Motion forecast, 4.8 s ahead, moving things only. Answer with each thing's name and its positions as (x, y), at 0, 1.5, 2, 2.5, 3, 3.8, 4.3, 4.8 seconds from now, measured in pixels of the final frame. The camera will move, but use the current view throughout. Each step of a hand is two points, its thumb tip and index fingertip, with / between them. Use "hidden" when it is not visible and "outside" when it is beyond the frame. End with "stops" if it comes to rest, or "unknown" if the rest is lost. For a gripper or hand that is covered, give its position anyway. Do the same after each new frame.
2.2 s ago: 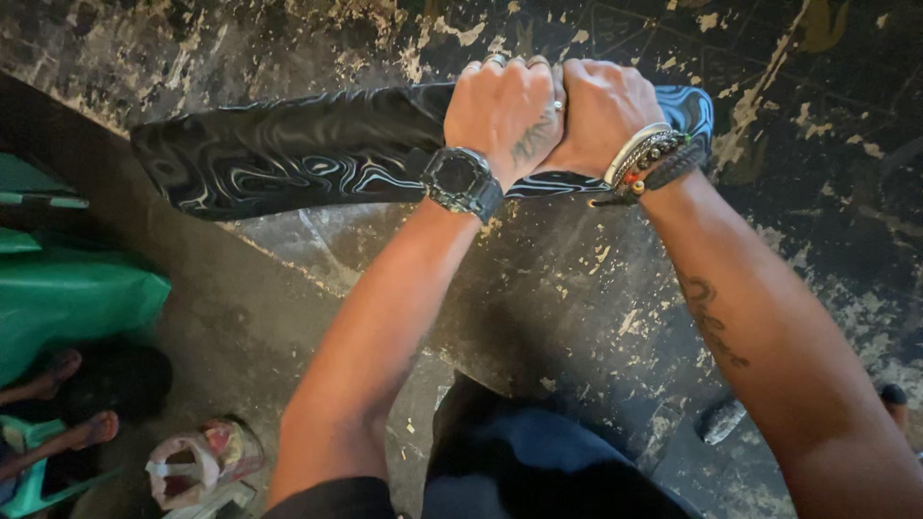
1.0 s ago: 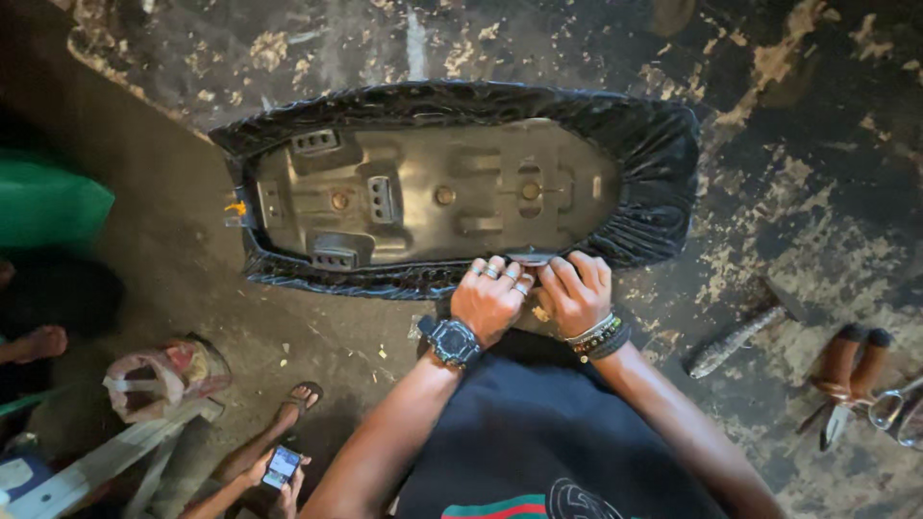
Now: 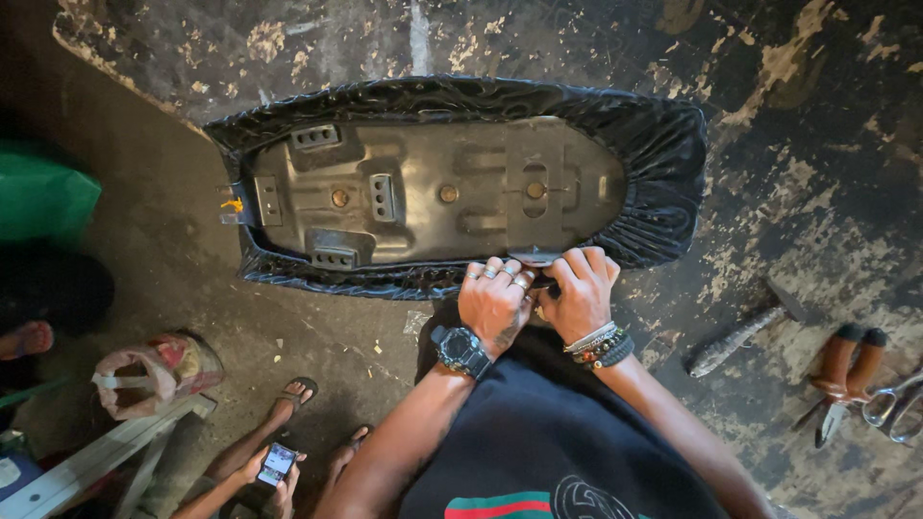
small hammer: (750, 330) (750, 330) (750, 330) (750, 330) (750, 330) (750, 330) (750, 330) (641, 307)
left hand: (529, 294)/(533, 270) (523, 295)/(528, 273) (493, 303)/(504, 277) (507, 309)/(518, 282) (559, 290)/(565, 262) (557, 287)/(566, 265) (567, 290)/(572, 264) (570, 291)/(573, 270)
right hand: (544, 293)/(550, 275) (563, 288)/(551, 268) (561, 287)/(551, 269) (559, 283)/(560, 262) (579, 287)/(586, 251) (575, 281)/(576, 259) (725, 361)/(740, 368) (662, 357)/(655, 341)

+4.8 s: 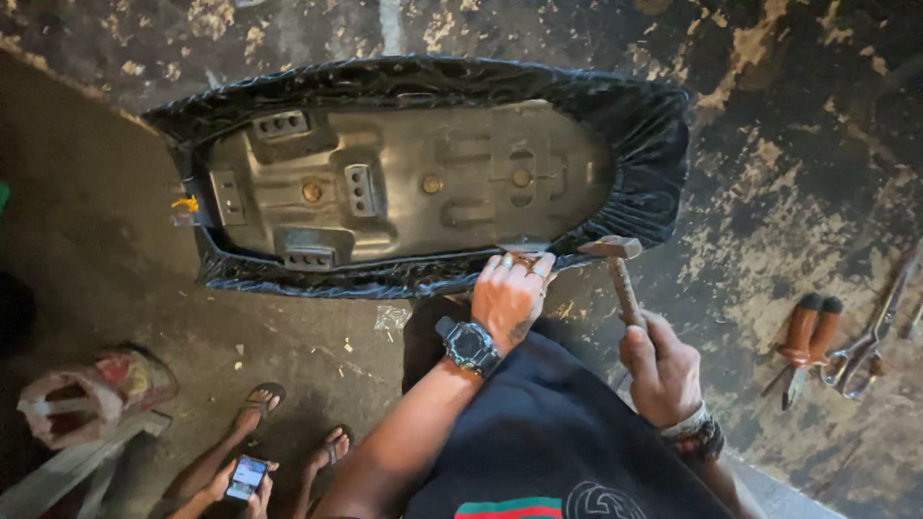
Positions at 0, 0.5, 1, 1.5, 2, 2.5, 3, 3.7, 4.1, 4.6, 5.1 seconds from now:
motorcycle seat with black patterned cover: (434, 180) (433, 178) (433, 172) (432, 177) (433, 171) (451, 170) (454, 167) (446, 173) (436, 178) (435, 185) (447, 128)
small hammer: (625, 288) (626, 302) (630, 278) (590, 277) (620, 290) (553, 285) (564, 279) (542, 289) (737, 204) (767, 194) (767, 194)
left hand: (549, 276)/(551, 254) (544, 275)/(549, 253) (546, 272)/(547, 250) (540, 278)/(539, 248) (458, 288)/(442, 263) (472, 284)/(464, 265) (473, 281)/(464, 267) (471, 285)/(458, 271) (410, 303)/(389, 304) (411, 282)/(397, 274) (343, 201)/(327, 163)
right hand: (641, 335)/(632, 320) (625, 331)/(623, 317) (627, 320)/(625, 309) (610, 313)/(614, 317) (631, 328)/(627, 320) (577, 320)/(581, 313) (577, 315)/(579, 310) (560, 321)/(572, 316) (742, 245)/(714, 256) (711, 119)/(704, 120) (692, 167)/(626, 173)

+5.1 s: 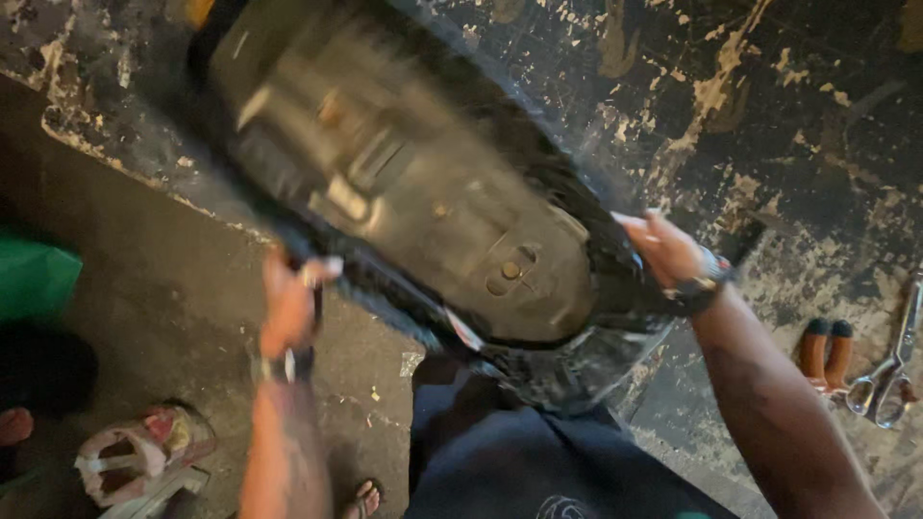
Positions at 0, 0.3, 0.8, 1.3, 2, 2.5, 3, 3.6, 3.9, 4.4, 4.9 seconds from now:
motorcycle seat with black patterned cover: (425, 195) (506, 106) (518, 108) (434, 131) (328, 129) (308, 138) (317, 133) (346, 138) (458, 137) (485, 145) (489, 144)
left hand: (336, 264)/(324, 232) (392, 89)/(391, 80) (455, 149)/(438, 122) (420, 250)/(430, 257) (309, 324)/(271, 299) (340, 316)/(251, 306) (342, 311)/(265, 307) (371, 344)/(316, 319) (473, 346)/(451, 344) (478, 344)/(473, 343) (480, 350)/(478, 347)
right hand: (651, 210)/(595, 219) (613, 212)/(603, 223) (618, 241)/(577, 217) (440, 303)/(487, 181) (295, 301)/(279, 260) (251, 313)/(256, 290) (257, 306)/(284, 283) (347, 355)/(338, 302) (479, 345)/(470, 327) (496, 338)/(473, 322) (502, 336)/(478, 324)

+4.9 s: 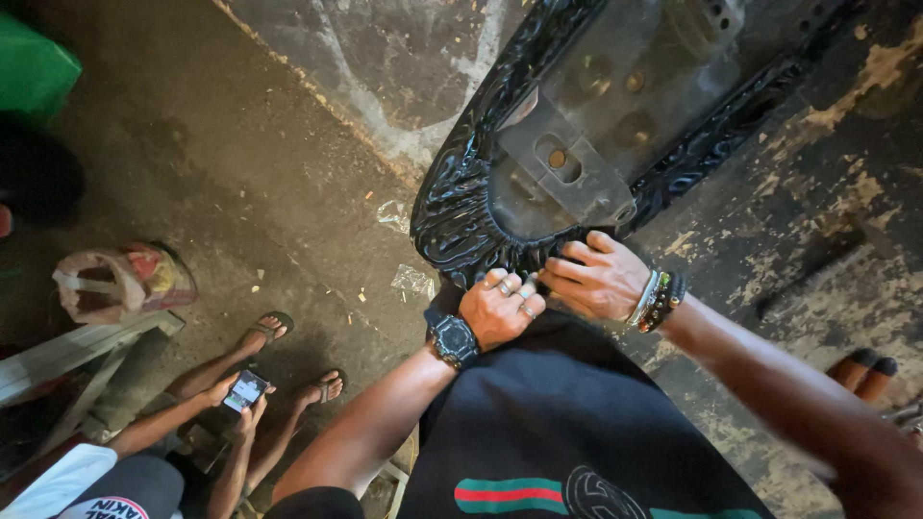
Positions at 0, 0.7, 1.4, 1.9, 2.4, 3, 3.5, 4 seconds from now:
motorcycle seat with black patterned cover: (642, 79) (645, 79) (646, 83) (648, 81) (640, 78) (645, 80) (620, 77) (624, 77)
small hammer: (818, 265) (818, 265) (883, 254) (785, 250) (575, 311) (585, 301) (723, 293) (720, 344)
left hand: (534, 304)/(533, 300) (526, 305)/(534, 277) (535, 308)/(536, 260) (536, 305)/(535, 258) (539, 305)/(528, 252) (540, 306)/(532, 254) (555, 279)/(561, 247) (562, 271)/(576, 229)
right hand: (561, 297)/(542, 277) (719, 281)/(752, 282) (874, 273)/(870, 281) (830, 307)/(791, 298) (616, 338)/(616, 304) (616, 334)/(616, 308) (722, 320)/(715, 312) (619, 276)/(652, 242)

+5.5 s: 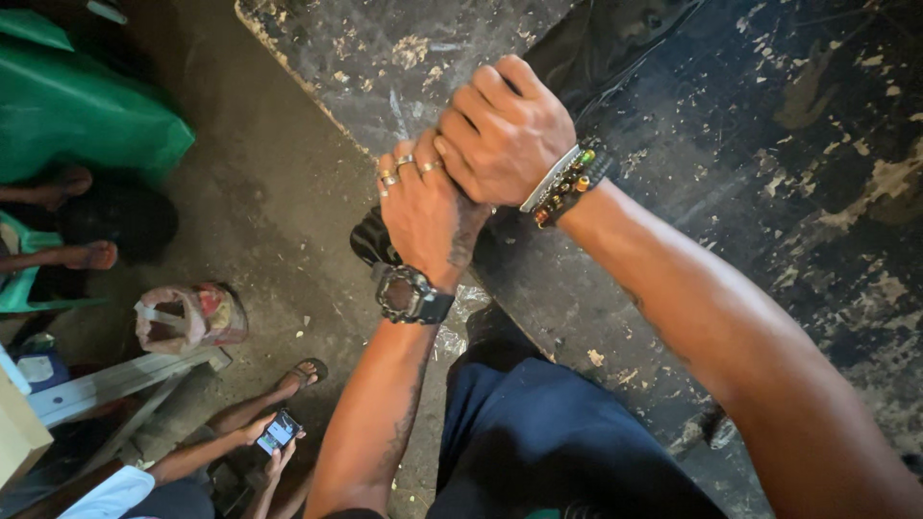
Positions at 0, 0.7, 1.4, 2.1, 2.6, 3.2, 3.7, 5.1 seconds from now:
motorcycle seat with black patterned cover: (598, 58) (649, 80) (671, 99) (647, 167) (643, 171) stops
left hand: (490, 179)/(437, 121) (536, 251)/(502, 204) (554, 259)/(544, 228) (586, 317)/(595, 298) (582, 322)/(596, 298) (584, 323)/(598, 295) (583, 327)/(602, 295) (586, 318)/(609, 291)
right hand: (444, 139)/(461, 124) (502, 198)/(534, 192) (521, 219)/(561, 214) (614, 307)/(622, 285) (633, 310)/(619, 293) (610, 317)/(616, 289) (615, 315)/(622, 301) (840, 477)/(881, 497)

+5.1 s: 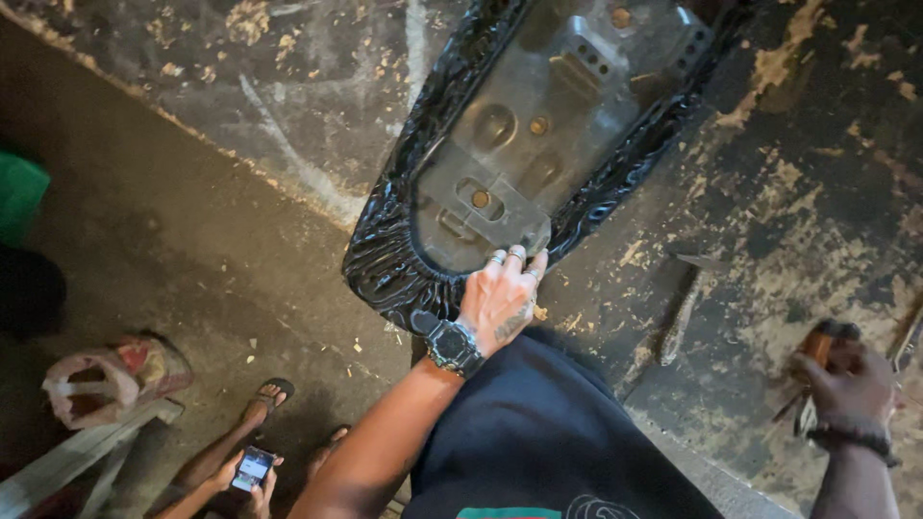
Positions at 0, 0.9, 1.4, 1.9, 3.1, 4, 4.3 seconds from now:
orange-handled pliers: (819, 368) (649, 269) (572, 277) (563, 287) (576, 290) (630, 285) (571, 302)
left hand: (526, 283)/(541, 249) (529, 288)/(545, 251) (534, 297)/(546, 247) (534, 293)/(543, 246) (536, 298)/(544, 245) (517, 293)/(530, 264) (511, 296)/(518, 286)
right hand: (797, 357)/(835, 364) (757, 249)/(677, 228) (623, 316)/(579, 270) (604, 334)/(568, 281) (630, 330)/(587, 293) (693, 346)/(649, 303) (629, 351)/(577, 297)

